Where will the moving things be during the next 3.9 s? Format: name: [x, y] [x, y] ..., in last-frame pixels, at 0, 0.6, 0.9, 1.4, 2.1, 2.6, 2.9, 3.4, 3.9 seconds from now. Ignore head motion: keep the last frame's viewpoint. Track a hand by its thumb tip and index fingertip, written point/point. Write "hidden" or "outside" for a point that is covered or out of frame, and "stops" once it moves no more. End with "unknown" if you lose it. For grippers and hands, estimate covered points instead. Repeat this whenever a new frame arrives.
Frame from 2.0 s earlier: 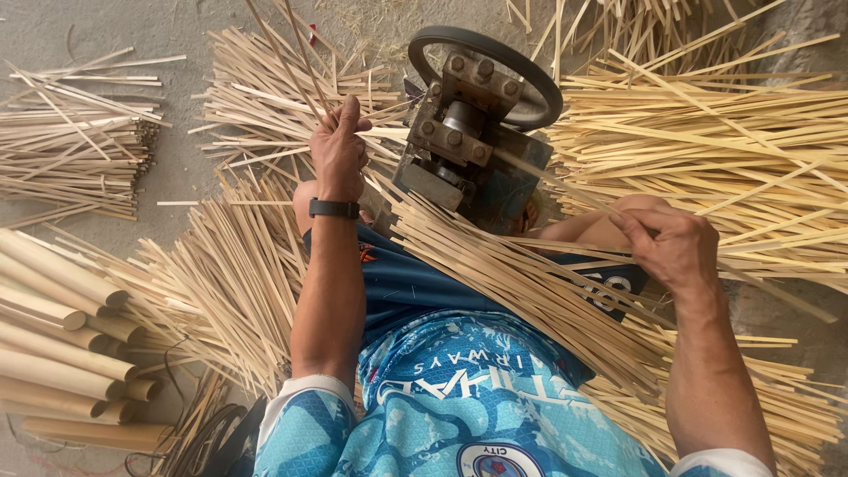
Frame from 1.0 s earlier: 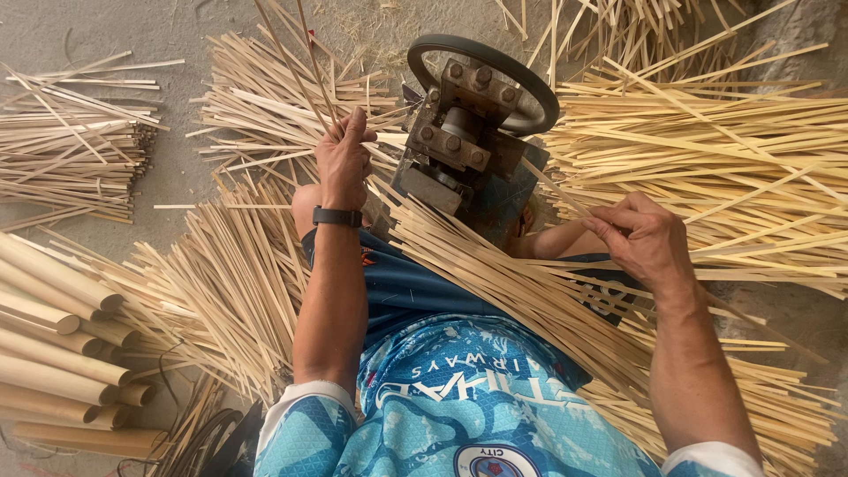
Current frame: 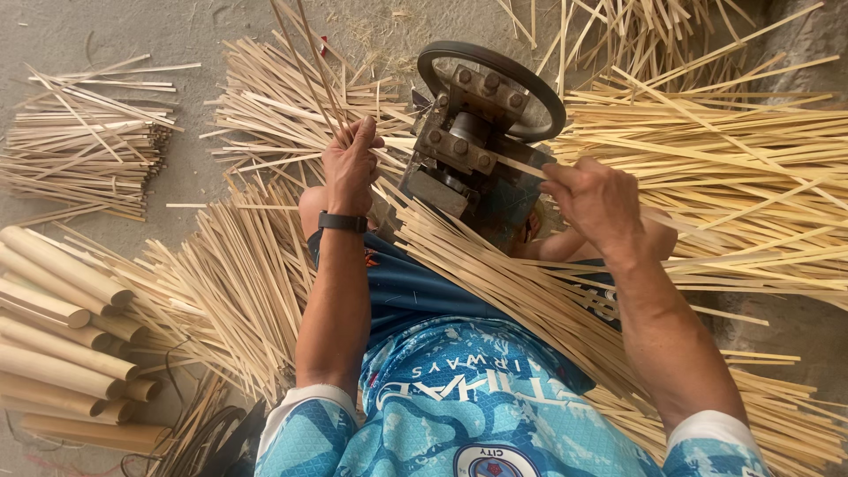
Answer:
small bunch of thin bamboo strips: [315, 80] [337, 99] [319, 100] [323, 86] [320, 86] [307, 94] [321, 85] [330, 51] [274, 68]
flat bamboo strip: hidden [632, 300] [614, 245] [629, 216] hidden hidden hidden hidden hidden
flat bamboo strip: hidden hidden hidden hidden [582, 265] [634, 251] [631, 215] [344, 66] hidden
left hand: [366, 119]/[373, 123] [377, 125]/[382, 128] [363, 129]/[369, 132] [371, 122]/[377, 127] [362, 115]/[371, 127] [350, 124]/[357, 134] [370, 114]/[377, 123] [379, 80]/[394, 83] [302, 74]/[326, 74]
right hand: [540, 188]/[545, 174] [539, 268]/[544, 262] [610, 250]/[610, 245] [613, 210]/[624, 214] [550, 260]/[551, 256] [634, 250]/[636, 241] [619, 215]/[627, 211] [559, 244]/[560, 237] [641, 243]/[642, 236]

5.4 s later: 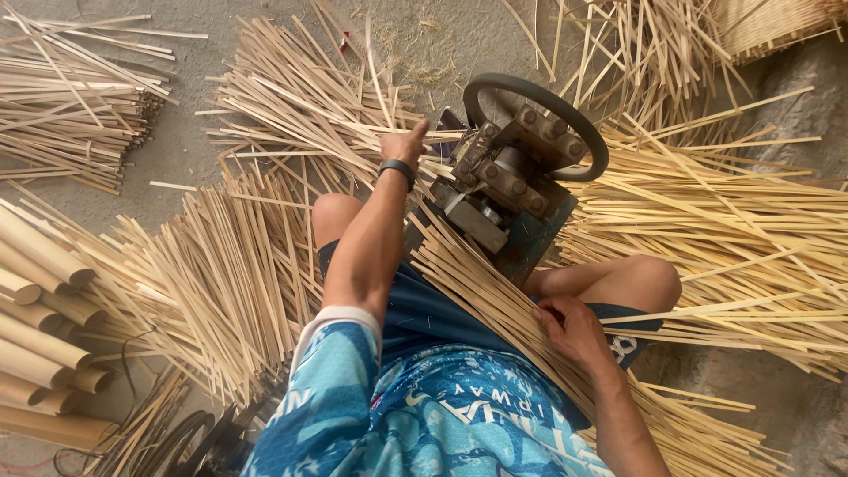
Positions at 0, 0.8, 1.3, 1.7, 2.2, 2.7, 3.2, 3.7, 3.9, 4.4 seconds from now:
handful of pale bamboo strips: hidden hidden hidden hidden hidden hidden [397, 135] [375, 194] [374, 151] hidden
few long bamboo strips: hidden [398, 138] [355, 152] [277, 92] [722, 213] hidden hidden hidden hidden hidden
left hand: [426, 120]/[417, 140] [432, 118]/[432, 122] [367, 138]/[374, 138] [313, 112]/[322, 122] [619, 320]/[598, 300] [375, 106]/[365, 131] [414, 102]/[422, 113] [381, 171]/[391, 173] [372, 108]/[387, 121] [423, 206]/[410, 193]
right hand: [537, 312]/[540, 307] [536, 315]/[541, 315] [533, 307]/[542, 312] [544, 305]/[551, 294] [625, 277]/[614, 261] [740, 139]/[752, 120] [648, 337]/[649, 324] [562, 293]/[565, 277] [560, 302]/[566, 285] [571, 307]/[575, 300]

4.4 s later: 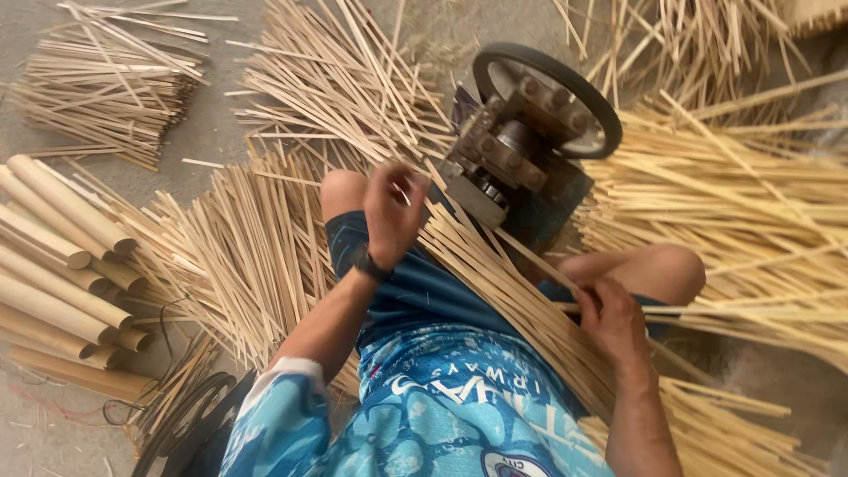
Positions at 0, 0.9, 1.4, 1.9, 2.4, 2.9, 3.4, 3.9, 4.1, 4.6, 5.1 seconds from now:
flat bamboo strip: [583, 291] [707, 269] [658, 245] [409, 40] [706, 262] [587, 205] [394, 89] hidden hidden hidden hidden
flat bamboo strip: hidden hidden hidden hidden hidden hidden hidden [700, 292] [699, 277] [391, 76] hidden
left hand: [426, 181]/[413, 168] [475, 256]/[466, 253] [434, 119]/[424, 105] [422, 36]/[428, 20] [580, 180]/[596, 153] [416, 84]/[406, 75] [437, 87]/[417, 93] [417, 94]/[416, 92] [425, 99]/[424, 100] [428, 99]/[437, 109] [415, 106]/[417, 110]
right hand: [576, 289]/[581, 283] [717, 272]/[727, 279] [644, 237]/[659, 258] [634, 238]/[648, 235] [657, 237]/[666, 232] [599, 215]/[610, 215] [556, 280]/[564, 272] [699, 285]/[700, 285] [663, 247]/[672, 250] [572, 276]/[576, 266] [662, 265]/[658, 264]

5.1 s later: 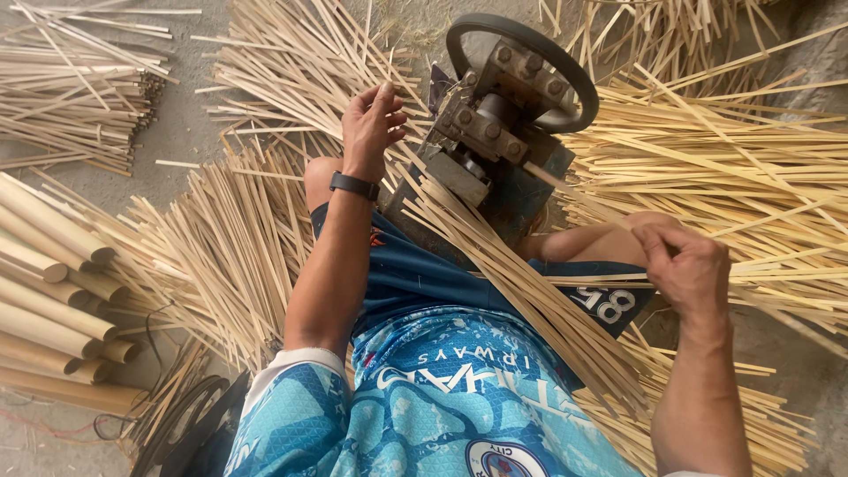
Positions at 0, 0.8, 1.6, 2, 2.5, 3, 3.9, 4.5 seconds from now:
flat bamboo strip: [669, 249] [371, 64] [303, 44] [370, 58] [355, 43] [342, 29] [293, 24] [344, 38]
flat bamboo strip: hidden hidden [567, 263] [567, 273] [668, 207] [571, 182] hidden hidden
flat bamboo strip: hidden hidden hidden hidden hidden hidden [685, 257] [454, 105]
left hand: [388, 85]/[390, 90] [412, 54]/[418, 63] [331, 41]/[330, 29] [361, 37]/[366, 22] [396, 53]/[424, 46] [378, 64]/[375, 68] [328, 50]/[336, 66] [403, 60]/[411, 57]
right hand: [643, 229]/[639, 229] [536, 254]/[543, 248] [566, 268]/[566, 258] [550, 242]/[560, 216] [652, 202]/[661, 195] [575, 188]/[582, 181] [655, 245]/[665, 239] [587, 198]/[591, 198]

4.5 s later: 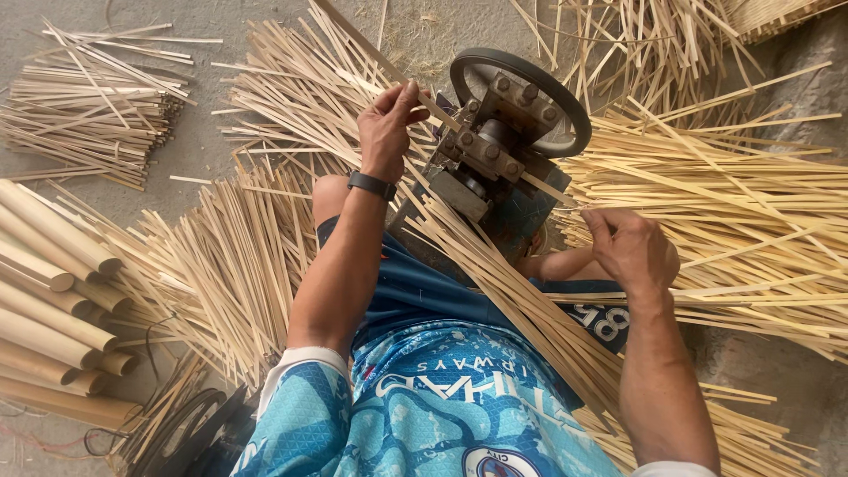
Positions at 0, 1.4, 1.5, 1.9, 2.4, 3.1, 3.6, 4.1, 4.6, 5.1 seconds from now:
flat bamboo strip: [358, 66] [539, 103] [494, 74] [407, 153] [332, 113] [352, 112] [361, 121] [363, 101] [344, 117] [349, 102]
flat bamboo strip: [457, 129] [605, 194] [590, 179] [603, 130] [674, 261] hidden hidden hidden hidden hidden
flat bamboo strip: hidden hidden hidden hidden hidden hidden [565, 296] [658, 260] hidden hidden
left hand: [411, 87]/[418, 85] [457, 226]/[454, 251] [432, 201]/[434, 235] [448, 194]/[464, 228] [377, 146]/[402, 165] [385, 173]/[396, 178] [391, 182]/[402, 188] [394, 169]/[404, 178] [377, 179]/[385, 193] [385, 168]/[391, 176]
right hand: [581, 217]/[585, 217] [675, 191]/[698, 189] [697, 191]/[704, 196] [674, 192]/[672, 182] [678, 255]/[685, 260] [542, 289]/[553, 263] [549, 289]/[553, 288] [620, 234]/[629, 234] [528, 283]/[534, 269] [644, 257]/[652, 264]

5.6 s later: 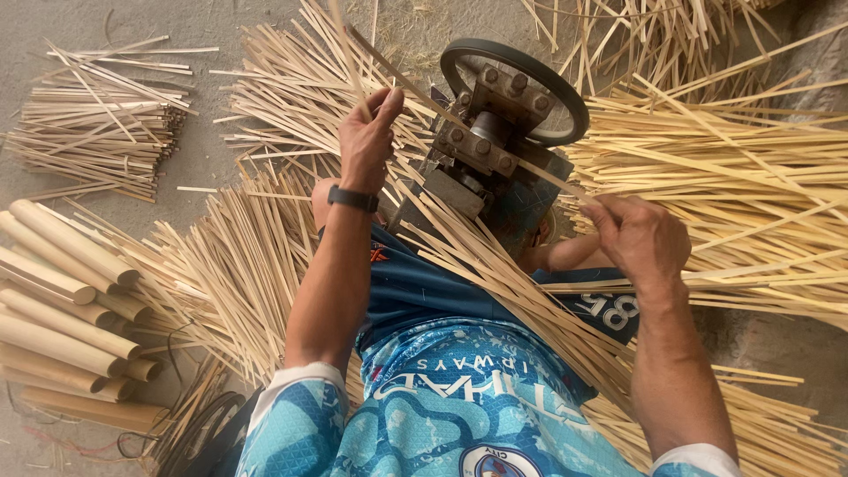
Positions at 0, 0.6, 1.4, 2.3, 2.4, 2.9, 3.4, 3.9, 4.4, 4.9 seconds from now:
flat bamboo strip: hidden [572, 271] [457, 130] hidden hidden hidden hidden hidden hidden hidden
flat bamboo strip: hidden hidden hidden [652, 229] [559, 185] hidden hidden hidden hidden hidden
flat bamboo strip: hidden hidden hidden hidden hidden [574, 284] [583, 195] hidden hidden hidden
flat bamboo strip: hidden hidden hidden hidden hidden hidden hidden hidden [561, 297] [606, 276]
small bunch of thin bamboo strips: hidden [316, 55] [350, 51] [338, 64] [347, 63] [348, 64] [339, 61] [360, 61] [318, 66] [305, 89]
left hand: [395, 97]/[395, 95] [325, 52]/[347, 48] [396, 76]/[407, 78] [368, 71]/[377, 77] [395, 81]/[394, 80] [369, 61]/[387, 71] [364, 75]/[374, 102] [402, 73]/[376, 83] [326, 60]/[347, 60] [306, 69]/[328, 65]
right hand: [586, 210]/[599, 207] [572, 277]/[567, 273] [573, 228]/[584, 226] [622, 217]/[630, 221] [608, 212]/[617, 217] [551, 286]/[551, 282] [591, 206]/[603, 202] [566, 218]/[573, 220] [536, 297]/[541, 287] [592, 273]/[591, 264]

